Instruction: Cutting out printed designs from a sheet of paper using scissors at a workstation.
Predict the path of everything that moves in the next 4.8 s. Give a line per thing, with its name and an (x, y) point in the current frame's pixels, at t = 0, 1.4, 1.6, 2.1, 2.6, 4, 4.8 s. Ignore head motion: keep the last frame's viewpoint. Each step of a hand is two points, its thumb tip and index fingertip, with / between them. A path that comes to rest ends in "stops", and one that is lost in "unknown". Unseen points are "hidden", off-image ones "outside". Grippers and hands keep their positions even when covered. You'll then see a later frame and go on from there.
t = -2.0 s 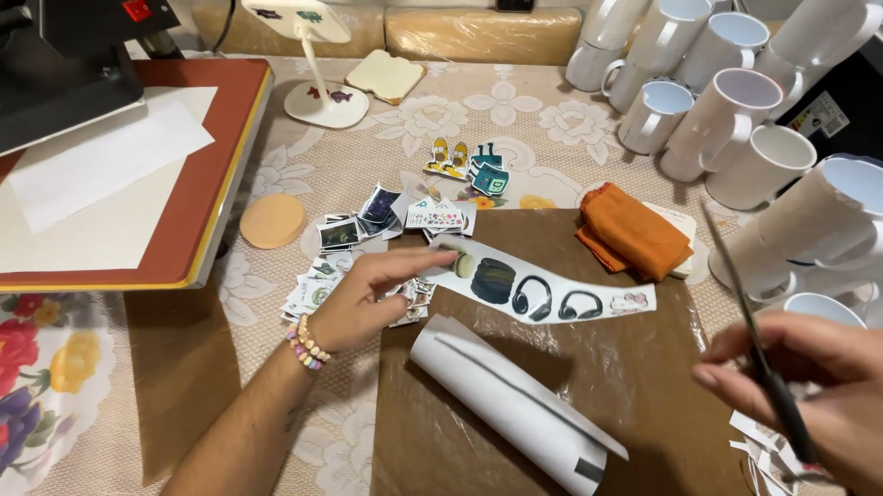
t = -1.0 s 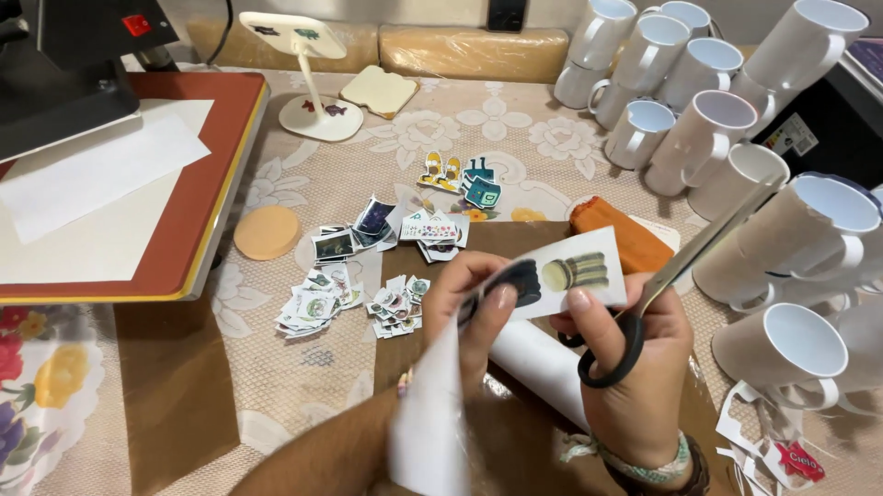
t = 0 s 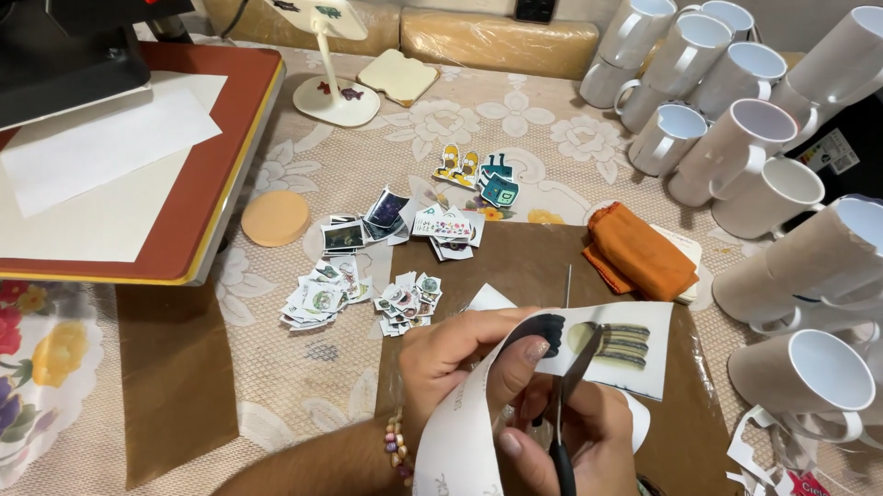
black-handled scissors: (560, 420) (556, 405) (557, 404) (556, 396) (572, 341) (538, 375) (539, 376)
paper strip with headphones and Hello Kitty prints: (510, 344) (497, 332) (498, 331) (498, 327) (518, 268) (522, 294) (517, 298)
left hand: (537, 343)/(540, 325) (528, 324)/(526, 346) (529, 321)/(526, 343) (532, 316)/(513, 354) (504, 263)/(503, 278) (527, 297)/(525, 308) (521, 296)/(517, 315)
right hand: (505, 434)/(522, 421) (506, 420)/(531, 422) (506, 419)/(534, 424) (505, 414)/(530, 424) (533, 349)/(552, 364) (492, 383)/(525, 392) (492, 387)/(524, 396)

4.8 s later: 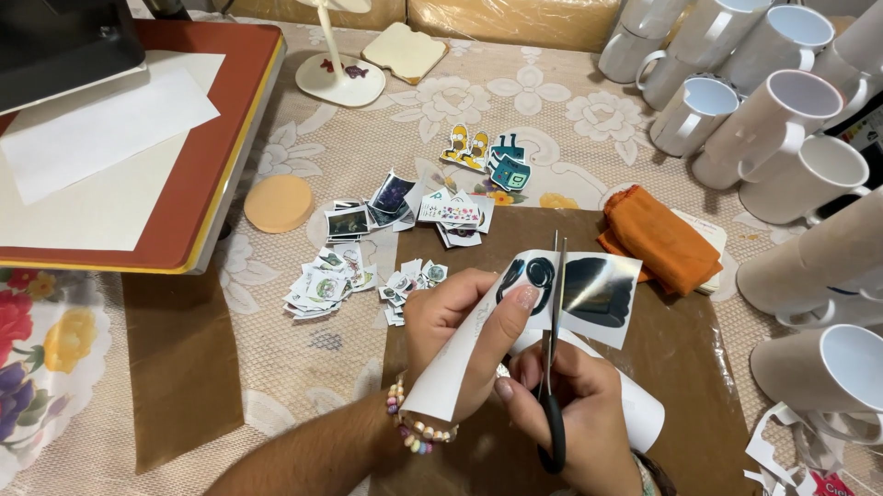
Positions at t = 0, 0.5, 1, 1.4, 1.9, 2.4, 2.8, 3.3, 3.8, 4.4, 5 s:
black-handled scissors: (548, 372) (553, 365) (577, 325) (542, 382) (541, 362) (543, 354) (568, 340) (582, 326) (595, 332) (560, 376) (564, 373)
paper strip with headphones and Hello Kitty prints: (524, 292) (529, 287) (509, 253) (514, 263) (521, 280) (519, 276) (548, 266) (565, 257) (539, 247) (568, 287) (568, 289)
dark design cutout: hidden hidden (597, 252) (554, 307) stops
left hand: (528, 290)/(525, 310) (537, 288)/(526, 306) (513, 255)/(479, 240) (517, 281)/(471, 251) (519, 301)/(527, 289) (513, 303)/(524, 281) (528, 271)/(511, 267) (522, 254)/(503, 281) (518, 252)/(498, 278) (537, 291)/(515, 311) (537, 294)/(527, 304)
right hand: (498, 383)/(531, 393) (507, 376)/(537, 393) (537, 332)/(561, 351) (498, 391)/(525, 388) (498, 372)/(527, 381) (497, 368)/(530, 385) (520, 350)/(549, 366) (542, 330)/(568, 349) (547, 346)/(569, 356) (513, 392)/(536, 387) (513, 387)/(540, 383)

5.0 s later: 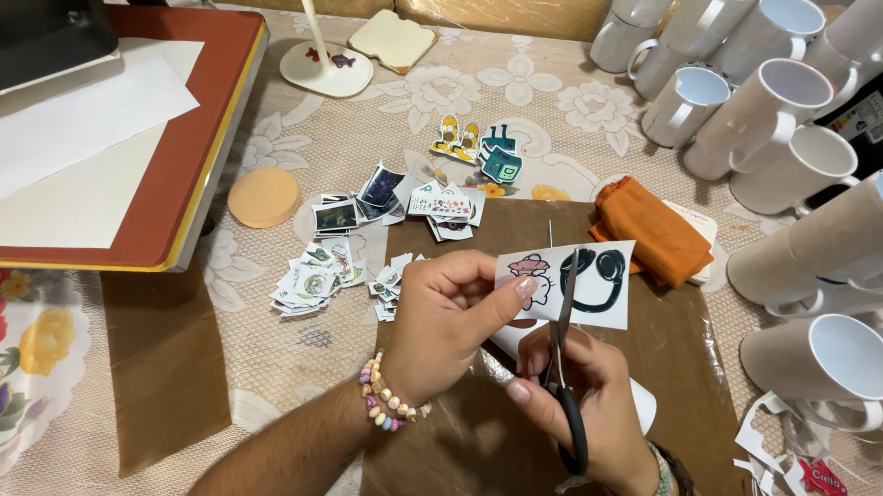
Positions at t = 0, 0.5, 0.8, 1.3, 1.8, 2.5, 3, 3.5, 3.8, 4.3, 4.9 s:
black-handled scissors: (559, 369) (561, 364) (565, 367) (567, 367) (571, 372) (572, 361) (617, 330) (630, 329) (651, 297) (609, 263) (622, 250)
paper strip with headphones and Hello Kitty prints: (563, 284) (562, 283) (563, 295) (558, 302) (561, 310) (559, 302) (568, 286) (562, 265) (546, 307) (547, 305) (542, 265)
headphones cutout: hidden hidden hidden hidden hidden hidden (611, 262) (597, 234) (557, 287) (558, 288) (554, 256)
left hand: (531, 289)/(521, 299) (533, 290)/(511, 310) (536, 296)/(524, 315) (540, 304)/(537, 314) (543, 309)/(535, 319) (546, 304)/(539, 314) (543, 268)/(578, 254) (552, 255)/(589, 231) (539, 294)/(560, 282) (536, 321)/(546, 277) (540, 284)/(542, 261)
right hand: (508, 384)/(534, 379) (508, 381)/(540, 386) (513, 382)/(546, 387) (515, 382)/(554, 391) (520, 384)/(551, 390) (522, 375)/(549, 394) (578, 349)/(610, 354) (605, 355)/(620, 350) (624, 324)/(644, 323) (594, 297)/(605, 291) (596, 276)/(608, 273)

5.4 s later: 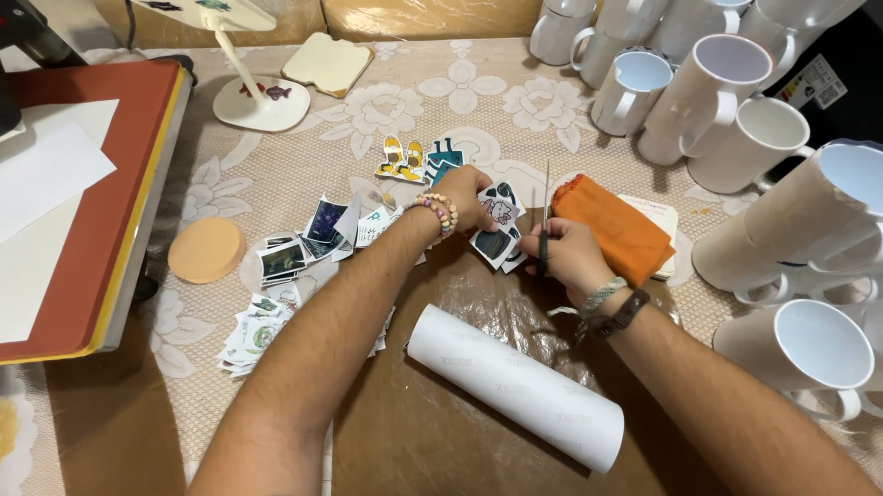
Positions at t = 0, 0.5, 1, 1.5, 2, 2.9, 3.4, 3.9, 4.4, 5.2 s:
black-handled scissors: (544, 231) (575, 235) (596, 389) (544, 412) (568, 392) (547, 393) (606, 436) outside outside outside
rolled printed paper sheet: (515, 387) (515, 387) (502, 407) (466, 440) (476, 453) (431, 457) (423, 398) (421, 410) (427, 446) (433, 453)
paper strip with headphones and Hello Kitty prints: (499, 211) (501, 249) (496, 255) stops
left hand: (494, 230)/(492, 213) (503, 250)/(491, 222) (490, 443)/(502, 395) (476, 469)/(481, 460) (470, 483)/(476, 476) outside/(479, 489) (490, 458)/(472, 463) (466, 457)/(491, 446) (501, 435)/(506, 458) (490, 474)/(507, 454)
right hand: (513, 243)/(530, 241) (540, 251)/(554, 247) (557, 400)/(561, 381) (523, 460)/(536, 441) (534, 411)/(545, 404) (512, 407)/(525, 401) (573, 467)/(573, 446) outside outside outside

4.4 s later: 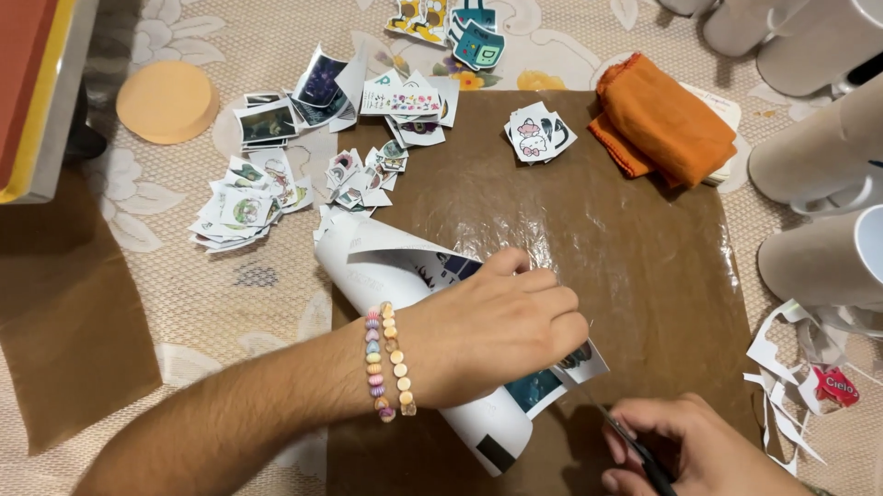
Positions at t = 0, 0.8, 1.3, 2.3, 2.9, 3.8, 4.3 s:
black-handled scissors: (624, 434) (617, 431) (611, 428) (601, 428) (618, 421) (622, 450) (634, 463)
rolled printed paper sheet: (444, 338) (449, 347) (452, 348) (456, 353) (495, 361) (494, 408) (490, 410)
left hand: (538, 325)/(542, 349) (516, 367)/(544, 345) (516, 368)/(548, 346) (526, 400)/(566, 364) (498, 315)/(548, 320) (477, 340)/(551, 371) (477, 354)/(556, 375)
right hand: (594, 478)/(637, 468) (592, 471)/(630, 460) (587, 467)/(632, 461) (581, 464)/(620, 464) (593, 450)/(630, 460) (587, 468)/(644, 465) (594, 472)/(654, 458)

